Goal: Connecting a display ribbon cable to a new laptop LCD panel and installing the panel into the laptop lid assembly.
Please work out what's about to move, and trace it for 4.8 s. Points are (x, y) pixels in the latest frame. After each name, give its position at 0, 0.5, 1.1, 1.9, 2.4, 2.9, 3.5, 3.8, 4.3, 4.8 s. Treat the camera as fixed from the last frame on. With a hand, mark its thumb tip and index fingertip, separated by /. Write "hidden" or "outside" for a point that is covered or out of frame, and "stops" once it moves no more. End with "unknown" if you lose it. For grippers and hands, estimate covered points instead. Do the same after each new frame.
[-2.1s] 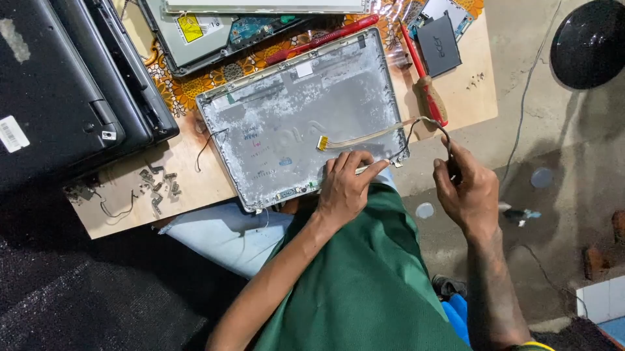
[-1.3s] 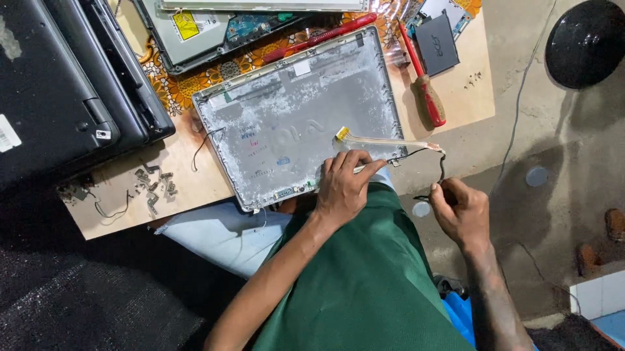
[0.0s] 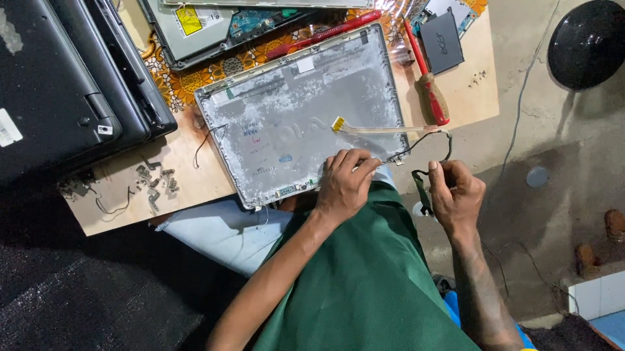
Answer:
display ribbon cable with yellow connector and small board: (436, 130) (426, 122) (400, 112) (400, 114) (400, 114) (397, 119) (403, 120) (401, 120) stops
right hand: (435, 160)/(433, 175) (428, 155)/(429, 168) (393, 146)/(411, 157) (393, 150)/(410, 150) (389, 150)/(407, 151) (395, 152)/(412, 153) (409, 147)/(414, 150) (398, 146)/(413, 147) (404, 151)/(423, 154) (399, 148)/(417, 150)

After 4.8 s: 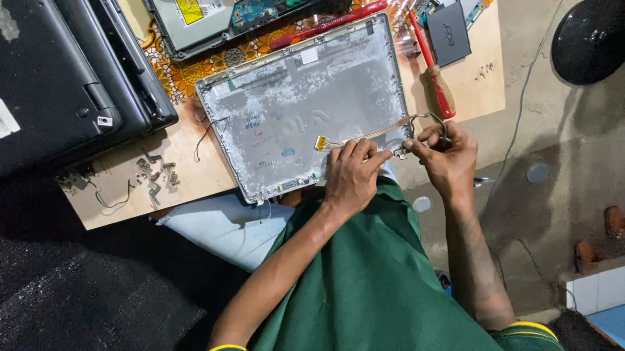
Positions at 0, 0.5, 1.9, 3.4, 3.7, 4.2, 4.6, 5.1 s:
display ribbon cable with yellow connector and small board: (410, 118) (409, 117) (407, 120) (436, 129) (441, 125) (438, 123) (419, 129) (419, 129)
left hand: (381, 159)/(387, 156) (381, 160)/(388, 157) (382, 159)/(390, 158) (382, 165)/(388, 156) (365, 173)/(372, 160) (339, 182)/(341, 160) (321, 187)/(316, 167) (320, 181)/(317, 174)
right hand: (408, 142)/(427, 145) (425, 134)/(427, 128) (417, 139)/(414, 144) (447, 141)/(446, 132) (439, 145)/(453, 130) (438, 146)/(461, 128) (432, 146)/(445, 133) (352, 169)/(344, 164)

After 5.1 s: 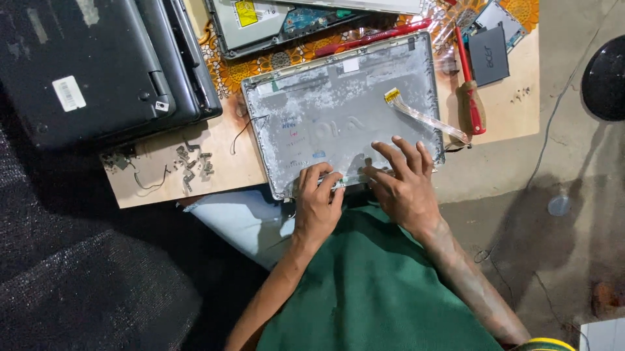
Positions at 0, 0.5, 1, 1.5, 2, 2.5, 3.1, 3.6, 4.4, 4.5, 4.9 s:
laptop LCD panel: (352, 4) (352, 4) (352, 4) (352, 4) (352, 4) (352, 4) outside (386, 1) (349, 95) (297, 94) (274, 103)
left hand: (343, 186)/(340, 178) (343, 185)/(341, 176) (347, 252)/(350, 248) (279, 222)/(283, 219) (254, 196)/(256, 191) (257, 205)/(256, 196) (258, 207)/(256, 197) (242, 200)/(236, 171) (415, 342)/(350, 173) (286, 254)/(255, 186) (203, 198)/(201, 158)
right hand: (375, 177)/(368, 172) (373, 180)/(366, 176) (372, 181)/(366, 173) (371, 183)/(365, 174) (368, 188)/(367, 175) (423, 29)/(442, 13) outside (487, 64)/(494, 40) (405, 244)/(414, 217) (360, 251)/(366, 239) (332, 247)/(340, 237)

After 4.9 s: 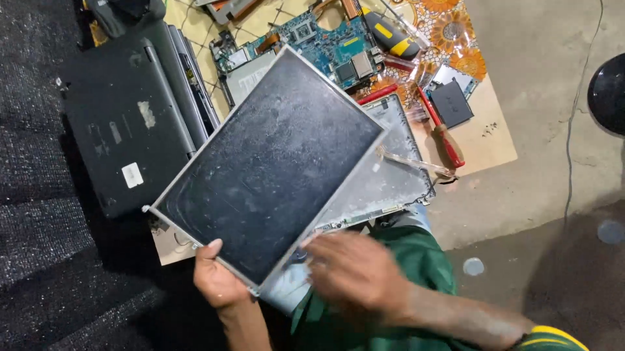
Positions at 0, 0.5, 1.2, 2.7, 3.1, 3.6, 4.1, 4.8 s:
laptop LCD panel: (269, 168) (297, 166) (324, 167) (305, 148) (306, 153) (336, 168) (301, 168) (327, 149)
left hand: (216, 248)/(215, 217) (228, 238)/(230, 212) (250, 230)/(255, 209) (289, 264)/(290, 211) (285, 268)/(282, 210) (276, 261)/(281, 225) (309, 242)/(318, 233) (328, 244)/(368, 225)
right hand: (310, 278)/(314, 269) (438, 173)/(440, 153) (442, 167)/(440, 150) (360, 220)/(366, 178) (357, 224)/(363, 182) (381, 203)/(381, 182) (330, 211)/(319, 154) (437, 147)/(447, 117)

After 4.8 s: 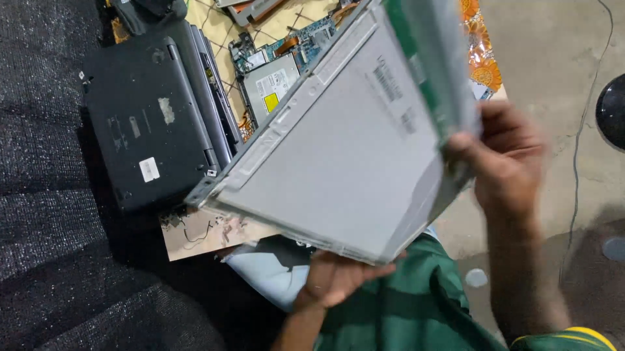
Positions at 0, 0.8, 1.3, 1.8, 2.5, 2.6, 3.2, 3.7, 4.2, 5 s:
laptop LCD panel: (347, 141) (371, 166) (364, 204) (321, 125) (334, 156) (330, 157) (301, 172) (319, 152) (325, 149) (327, 143)
left hand: (339, 240)/(379, 223) (283, 228)/(282, 210) (316, 199)/(341, 183) (310, 201)/(291, 169) (248, 204)/(240, 185) (255, 206)/(251, 185) (225, 207)/(232, 207) (247, 195)/(256, 197) (257, 195)/(267, 199) (258, 195)/(267, 195)
right hand: (456, 144)/(466, 114) (425, 137)/(429, 108) (412, 129)/(418, 125) (497, 131)/(452, 106) (440, 134)/(447, 105) (431, 136)/(436, 106) (388, 142)/(382, 124) (402, 211)/(407, 183) (421, 203)/(429, 175) (393, 219)/(392, 203)

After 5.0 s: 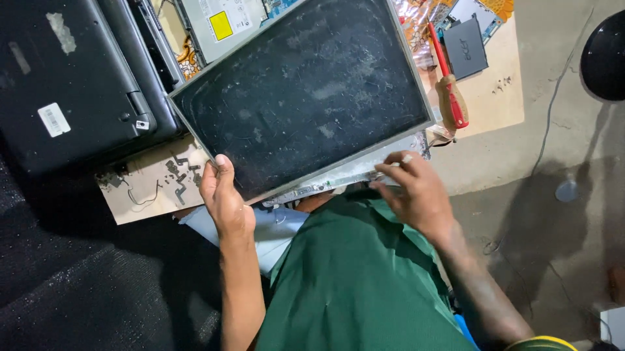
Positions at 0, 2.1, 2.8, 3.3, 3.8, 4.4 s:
display ribbon cable with yellow connector and small board: (442, 134) hidden (303, 157) (325, 176) (318, 172) (306, 169)
laptop LCD panel: (301, 93) (68, 133) (115, 124) (227, 100) (221, 97) (150, 106)
left hand: (218, 159)/(229, 158) (50, 269)/(76, 269) (87, 241)/(98, 238) (144, 200)/(148, 199) (139, 197)/(140, 195) (98, 221)/(113, 220)

